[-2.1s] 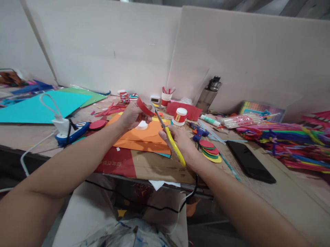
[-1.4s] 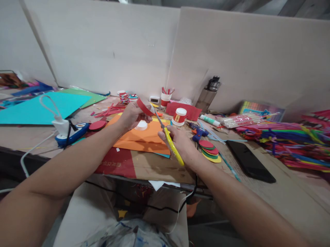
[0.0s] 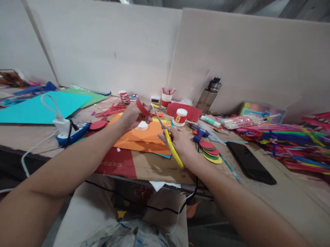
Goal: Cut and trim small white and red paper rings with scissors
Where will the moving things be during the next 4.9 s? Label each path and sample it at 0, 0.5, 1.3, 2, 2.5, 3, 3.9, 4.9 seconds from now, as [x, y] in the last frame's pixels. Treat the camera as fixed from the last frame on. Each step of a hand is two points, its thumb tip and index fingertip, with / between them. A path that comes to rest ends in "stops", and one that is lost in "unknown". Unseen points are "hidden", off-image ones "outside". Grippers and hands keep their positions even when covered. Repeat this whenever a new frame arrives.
right hand: [158, 135]/[164, 138] [158, 135]/[163, 135] [158, 135]/[163, 134] [159, 134]/[165, 133] [159, 135]/[164, 133] [160, 134]/[165, 132] stops

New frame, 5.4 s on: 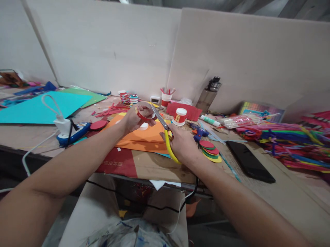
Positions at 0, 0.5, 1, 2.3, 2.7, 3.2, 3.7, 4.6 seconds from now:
scissors with yellow and red handles: [168, 131] [168, 131] [176, 123] [174, 131] [177, 133] stops
red paper ring with gold print: [145, 112] [144, 112] [140, 107] [138, 110] [139, 109] [140, 107] [142, 106] [136, 111]
left hand: [157, 110]/[154, 115] [156, 110]/[153, 116] [150, 111]/[145, 110] [141, 112]/[141, 109] [142, 106]/[145, 108] [140, 99]/[140, 104] [138, 97]/[142, 101] [134, 104]/[134, 106]
right hand: [163, 133]/[167, 130] [163, 133]/[166, 132] [170, 122]/[171, 129] [179, 135]/[175, 126] [164, 143]/[158, 140] [160, 147]/[160, 149] [160, 156]/[160, 157] [154, 144]/[157, 148]

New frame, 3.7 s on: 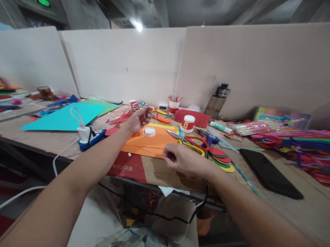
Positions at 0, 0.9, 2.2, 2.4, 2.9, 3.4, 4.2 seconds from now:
red paper ring with gold print: [151, 114] [145, 118] [136, 124] [134, 124] [133, 128] [134, 132] [133, 128]
left hand: [147, 106]/[150, 110] [144, 112]/[144, 114] unknown
right hand: [168, 163]/[168, 163] [163, 151]/[165, 155] [163, 153]/[164, 156] stops

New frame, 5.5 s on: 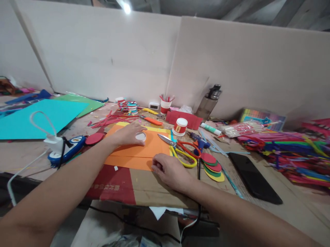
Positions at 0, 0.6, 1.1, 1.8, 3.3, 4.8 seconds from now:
red paper ring with gold print: hidden hidden hidden [137, 133] [146, 131] [116, 102]
red paper ring: [119, 137] [119, 137] [119, 137] [138, 138] [136, 141] [124, 136]
left hand: [143, 144]/[146, 130] [140, 126]/[139, 127] [124, 129]/[122, 124] [133, 138]/[139, 128] [146, 135]/[150, 125] [116, 107]/[116, 101]
right hand: [154, 167]/[156, 169] [154, 181]/[156, 182] [155, 173]/[156, 176] [145, 139]/[141, 133] [149, 138]/[149, 143] [139, 132]/[140, 130]

